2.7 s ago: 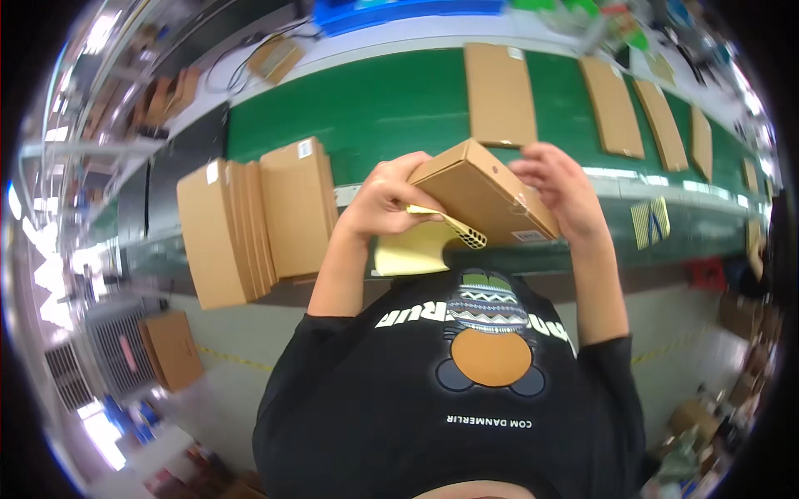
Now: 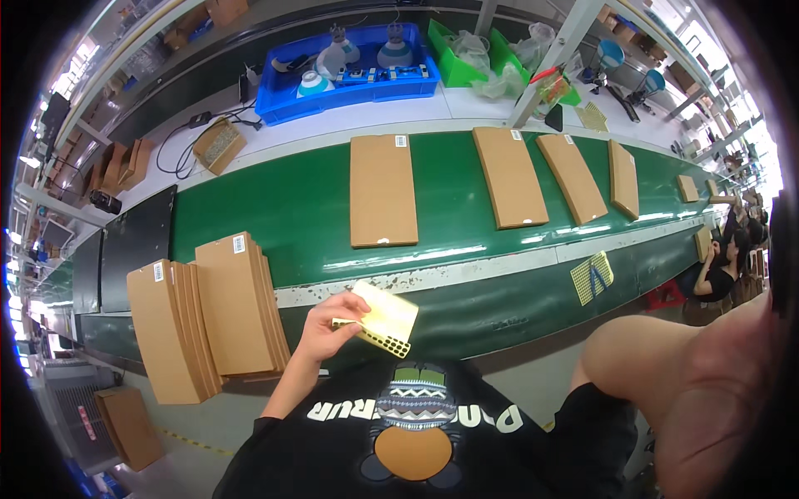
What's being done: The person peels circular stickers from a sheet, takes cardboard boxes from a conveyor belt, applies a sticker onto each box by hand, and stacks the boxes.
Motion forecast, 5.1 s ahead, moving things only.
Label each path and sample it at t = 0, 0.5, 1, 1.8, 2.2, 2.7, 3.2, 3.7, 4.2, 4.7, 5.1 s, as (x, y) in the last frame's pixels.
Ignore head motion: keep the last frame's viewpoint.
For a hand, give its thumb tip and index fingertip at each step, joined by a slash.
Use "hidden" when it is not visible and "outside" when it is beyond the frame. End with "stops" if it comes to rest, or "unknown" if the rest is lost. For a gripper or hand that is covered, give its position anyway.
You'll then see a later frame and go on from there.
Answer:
yellow sticker sheet: (382, 319) (388, 326) (385, 329) (391, 302) (397, 301) (381, 337) (386, 319) (377, 302) (308, 233) (338, 230) (367, 292)
flat cardboard box: (382, 191) (382, 191) (382, 191) (382, 191) (382, 191) (382, 191) (382, 191) (382, 191) (311, 195) (335, 193) (387, 223)
left hand: (362, 328)/(363, 325) (367, 335)/(368, 333) (369, 334)/(368, 332) (366, 291)/(368, 287) (374, 295)/(374, 290) (385, 306)/(384, 304) (391, 301)/(382, 301) (360, 259)/(359, 264) (297, 203)/(293, 208) (320, 198)/(322, 206) (352, 276)/(352, 265)

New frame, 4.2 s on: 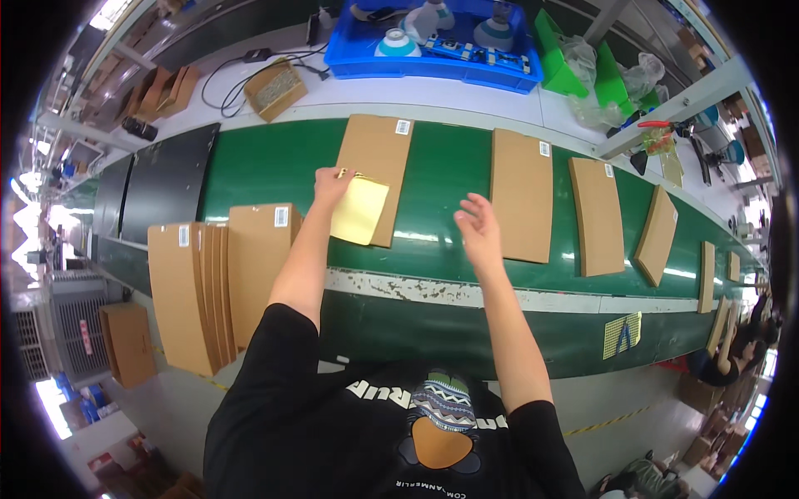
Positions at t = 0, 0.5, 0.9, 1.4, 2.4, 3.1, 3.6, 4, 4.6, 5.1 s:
yellow sticker sheet: (358, 208) (394, 219) (423, 326) (439, 392) (418, 386) (266, 406) (316, 353) (424, 363) (432, 277) (396, 201)
flat cardboard box: (373, 175) (403, 186) (469, 267) (474, 378) (459, 355) (287, 287) (258, 270) stops
flat cardboard box: (522, 195) (522, 195) (522, 195) (522, 195) (522, 195) (522, 195) (522, 195) (522, 195) (522, 195) (425, 173)
left hand: (353, 173)/(346, 177) (382, 179)/(382, 187) (411, 304)/(415, 293) (429, 392)/(434, 380) (428, 382)/(430, 369) (231, 403)/(246, 394) (285, 343)/(293, 340) (421, 345)/(415, 346) (418, 238)/(421, 251) (388, 162)/(391, 165)
right hand: (458, 213)/(469, 194) (431, 214)/(454, 194) (475, 317)/(505, 275) (557, 394)/(548, 384) (517, 362)/(522, 333) (326, 245)/(327, 234) (326, 322)/(315, 301) (438, 347)/(439, 340) (483, 252)/(480, 251) (431, 188)/(454, 172)

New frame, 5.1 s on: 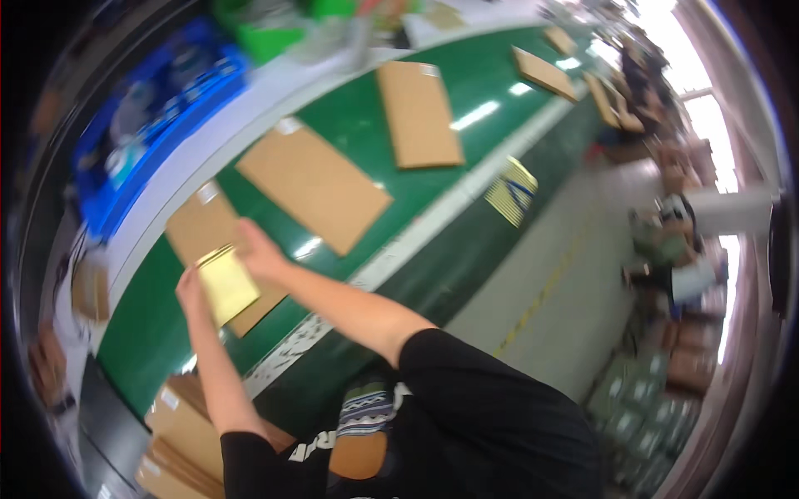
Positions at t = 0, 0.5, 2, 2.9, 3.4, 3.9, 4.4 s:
yellow sticker sheet: (227, 284) (258, 343) (366, 429) outside (302, 456) (353, 417) (332, 404)
flat cardboard box: (218, 249) (240, 286) (363, 383) (211, 446) (206, 451) stops
left hand: (193, 265)/(199, 262) (206, 321)/(219, 324) (356, 433)/(346, 422) outside (276, 450)/(281, 447) (335, 396)/(336, 399) (309, 386)/(314, 386)
right hand: (234, 253)/(240, 219) (307, 296)/(319, 240) (397, 394)/(392, 381) (190, 408)/(186, 397) (290, 443)/(273, 438) (353, 390)/(343, 388) (333, 386)/(328, 386)

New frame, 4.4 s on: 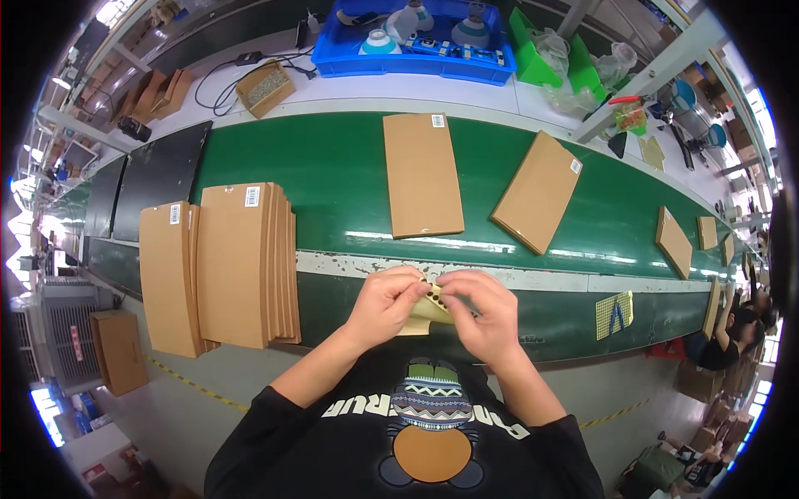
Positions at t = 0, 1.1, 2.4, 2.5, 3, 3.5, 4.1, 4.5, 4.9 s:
yellow sticker sheet: (427, 309) (378, 284) (384, 369) (384, 368) (344, 351) (241, 381) (395, 333) (442, 337) (422, 339)
flat cardboard box: (422, 175) (395, 217) (457, 344) (457, 344) (409, 272) (230, 260) stops
left hand: (424, 282)/(420, 289) (353, 247)/(363, 251) (396, 359)/(392, 344) (396, 358)/(392, 343) (344, 318)/(344, 313) (187, 388)/(207, 382) (374, 315)/(378, 316) (434, 312)/(432, 317) (417, 318)/(414, 321)
right hand: (451, 292)/(452, 287) (480, 280)/(496, 239) (506, 342)/(509, 328) (502, 339)/(508, 311) (434, 313)/(441, 278) (244, 230)/(250, 223) (405, 323)/(402, 304) (458, 320)/(457, 304) (434, 315)/(426, 304)

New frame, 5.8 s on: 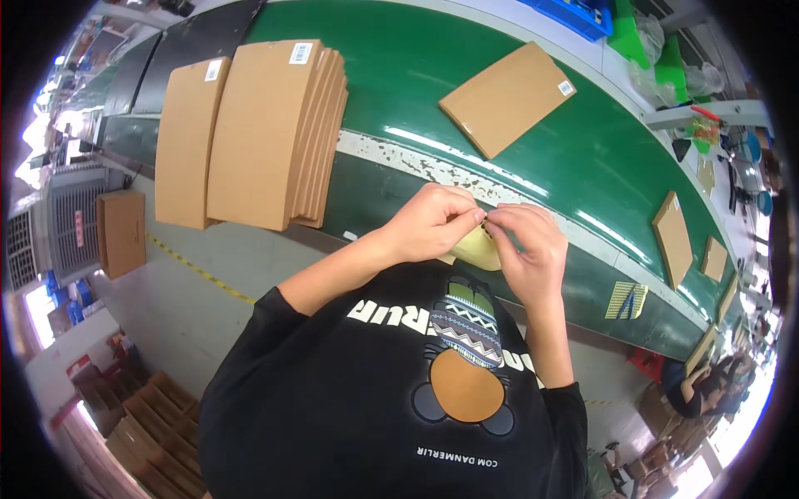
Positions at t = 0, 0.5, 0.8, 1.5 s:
yellow sticker sheet: (477, 247) (463, 166) (463, 108) (461, 169)
flat cardboard box: (508, 100) (508, 100) (498, 90) (533, 134)
left hand: (479, 215)/(467, 223) (467, 116)/(470, 128) (461, 67)/(462, 73) (460, 119)/(464, 128)
right hand: (496, 224)/(498, 219) (547, 184)/(546, 177) (520, 122)/(532, 120) (533, 181)/(557, 167)

